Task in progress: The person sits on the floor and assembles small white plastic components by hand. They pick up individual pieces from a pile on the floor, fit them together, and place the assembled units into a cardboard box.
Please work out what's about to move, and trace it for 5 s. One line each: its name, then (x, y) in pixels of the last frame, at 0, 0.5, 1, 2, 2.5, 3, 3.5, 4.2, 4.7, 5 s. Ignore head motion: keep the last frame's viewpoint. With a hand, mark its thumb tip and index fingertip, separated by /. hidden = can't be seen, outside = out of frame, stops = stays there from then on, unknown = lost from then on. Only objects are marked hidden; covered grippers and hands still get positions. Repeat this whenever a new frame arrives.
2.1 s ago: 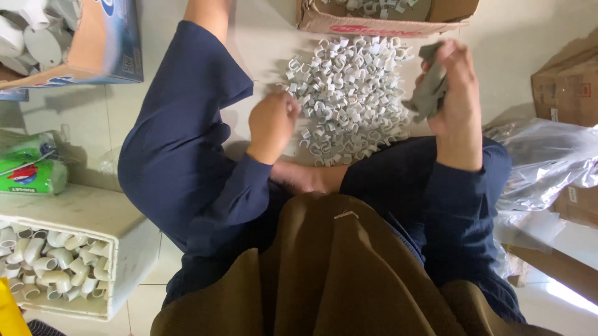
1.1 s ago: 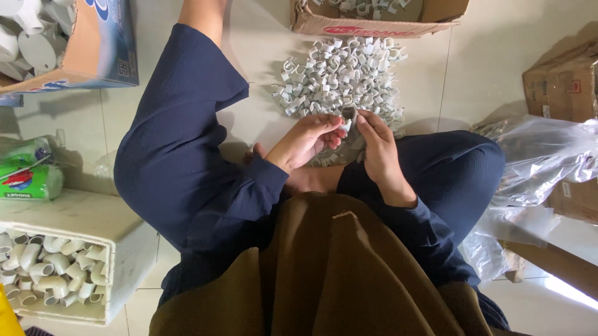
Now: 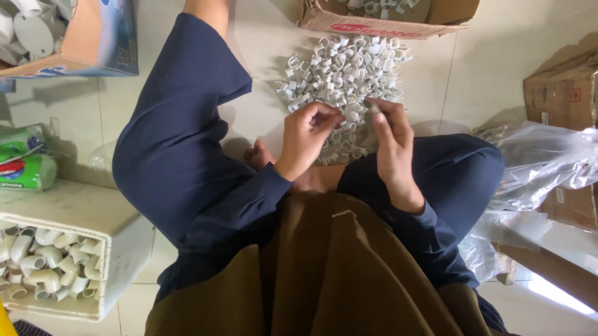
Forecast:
grey cloth: (370, 129) (361, 133) (366, 149) (441, 125) (372, 129) (358, 130) (362, 140) (357, 134) stops
small white plastic clip: hidden hidden hidden (290, 89) (333, 123) (343, 116) (354, 124) (341, 116) (340, 116) (340, 109)
left hand: (339, 117)/(338, 113) (341, 121)/(347, 122) (341, 114)/(337, 111) (292, 108)/(290, 106) (335, 122)/(335, 119) (346, 115)/(345, 108) (341, 126)/(349, 125) (336, 111)/(334, 110) (333, 110)/(334, 109) (337, 108)/(338, 106)
right hand: (367, 115)/(365, 109) (352, 120)/(347, 110) (365, 119)/(356, 127) (445, 116)/(447, 108) (381, 117)/(389, 103) (348, 121)/(345, 109) (353, 127)/(356, 134) (363, 118)/(358, 108) (345, 122)/(346, 128) (350, 116)/(349, 108)

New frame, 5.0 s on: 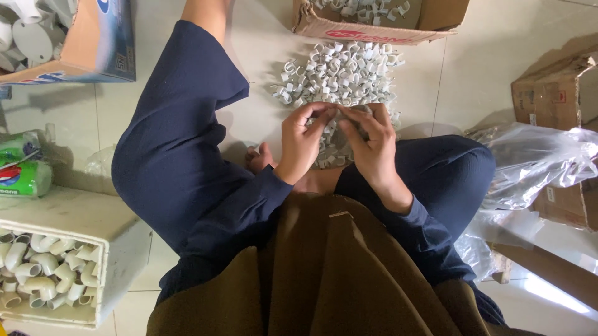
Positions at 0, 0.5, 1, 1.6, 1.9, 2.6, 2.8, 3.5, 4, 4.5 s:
grey cloth: (353, 135) (344, 143) (354, 132) (417, 115) (402, 123) (376, 109) (370, 147) (345, 162) (355, 141) (348, 136)
pile of white plastic clips: (340, 80) (340, 80) (340, 80) (340, 80) (352, 106) (338, 94) (335, 93) (337, 88) (335, 84) (329, 80)
small white plastic clip: hidden hidden hidden hidden hidden hidden hidden hidden (339, 162) (343, 150)
left hand: (334, 110)/(335, 108) (336, 115)/(338, 111) (332, 114)/(333, 110) (283, 108)/(272, 95) (282, 111)/(276, 89) (310, 152)/(306, 155) (323, 172)/(309, 176) (291, 140)/(287, 147) (304, 141)/(301, 144) (329, 166)/(325, 168)
right hand: (346, 118)/(345, 109) (336, 123)/(333, 121) (331, 128)/(333, 118) (406, 108)/(405, 83) (405, 130)/(411, 115) (372, 115)/(368, 101) (373, 150)/(369, 147) (352, 168)/(350, 167) (355, 149)/(352, 135) (339, 140)/(347, 133)

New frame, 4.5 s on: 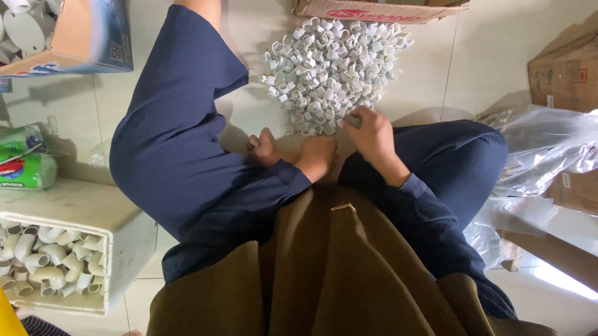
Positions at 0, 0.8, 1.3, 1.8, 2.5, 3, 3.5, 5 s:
grey cloth: (352, 121) (371, 107) (360, 110) (357, 121) (367, 109) (356, 119) (370, 135) (344, 108)
small white plastic clip: (346, 136) (354, 104) (344, 106) (341, 107) (341, 107) (345, 100) (347, 101) hidden
left hand: (333, 153)/(329, 155) (344, 106)/(345, 108) (339, 105)/(342, 110) (333, 101)/(337, 105) (336, 101)/(336, 101) (339, 105)/(338, 104) (341, 108)/(337, 101) (334, 99)/(336, 94)
right hand: (343, 126)/(351, 118) (368, 93)/(363, 93) (369, 94)/(367, 85) (346, 108)/(351, 103) (371, 94)/(367, 82) (348, 109)/(353, 99) (355, 92)/(350, 91) (351, 91)/(340, 80)

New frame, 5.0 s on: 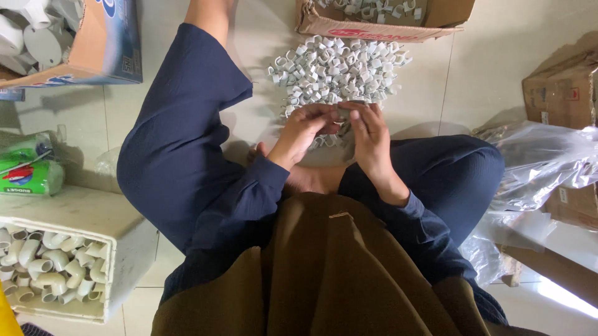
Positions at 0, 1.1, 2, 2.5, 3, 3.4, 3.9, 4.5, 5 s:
grey cloth: (347, 123) (364, 124) (356, 132) (365, 134) (396, 112) (374, 133) (349, 127) (355, 148) (366, 136)
small white plastic clip: (336, 119) (333, 102) (341, 113) (338, 118) hidden hidden hidden hidden hidden
small white plastic clip: hidden hidden hidden hidden hidden hidden (334, 113) (346, 117) (333, 101)
left hand: (337, 114)/(339, 110) (328, 105)/(329, 100) (334, 111)/(336, 108) (332, 116)/(331, 107) (276, 117)/(277, 117) (280, 121)/(281, 122) (335, 117)/(329, 106) (345, 122)/(337, 112) (331, 107)/(334, 103)
right hand: (354, 108)/(343, 97) (369, 105)/(363, 104) (339, 122)/(342, 115) (342, 126)/(344, 125) (392, 96)/(411, 88) (373, 111)/(370, 111) (354, 117)/(349, 107) (353, 120)/(350, 121) (349, 121)/(354, 122)

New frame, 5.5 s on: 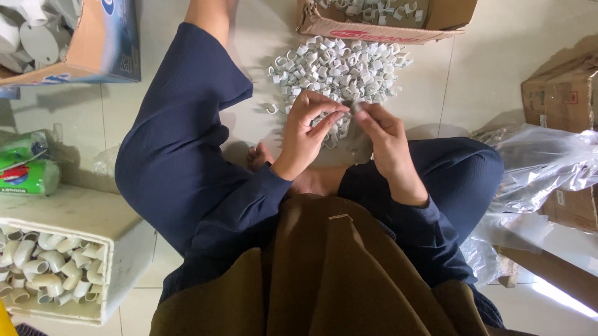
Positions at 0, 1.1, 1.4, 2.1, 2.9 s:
grey cloth: (361, 129) (410, 93) (365, 136) (345, 114) (356, 124)
small white plastic clip: (271, 109) hidden hidden (325, 105) (348, 113)
left hand: (339, 110)/(344, 107) (266, 99)/(267, 99) (272, 105)/(272, 110) (325, 107)/(326, 107) (346, 113)/(343, 110)
right hand: (358, 113)/(352, 106) (406, 83)/(422, 67) (361, 123)/(360, 110) (341, 119)/(333, 106) (344, 118)/(351, 115)

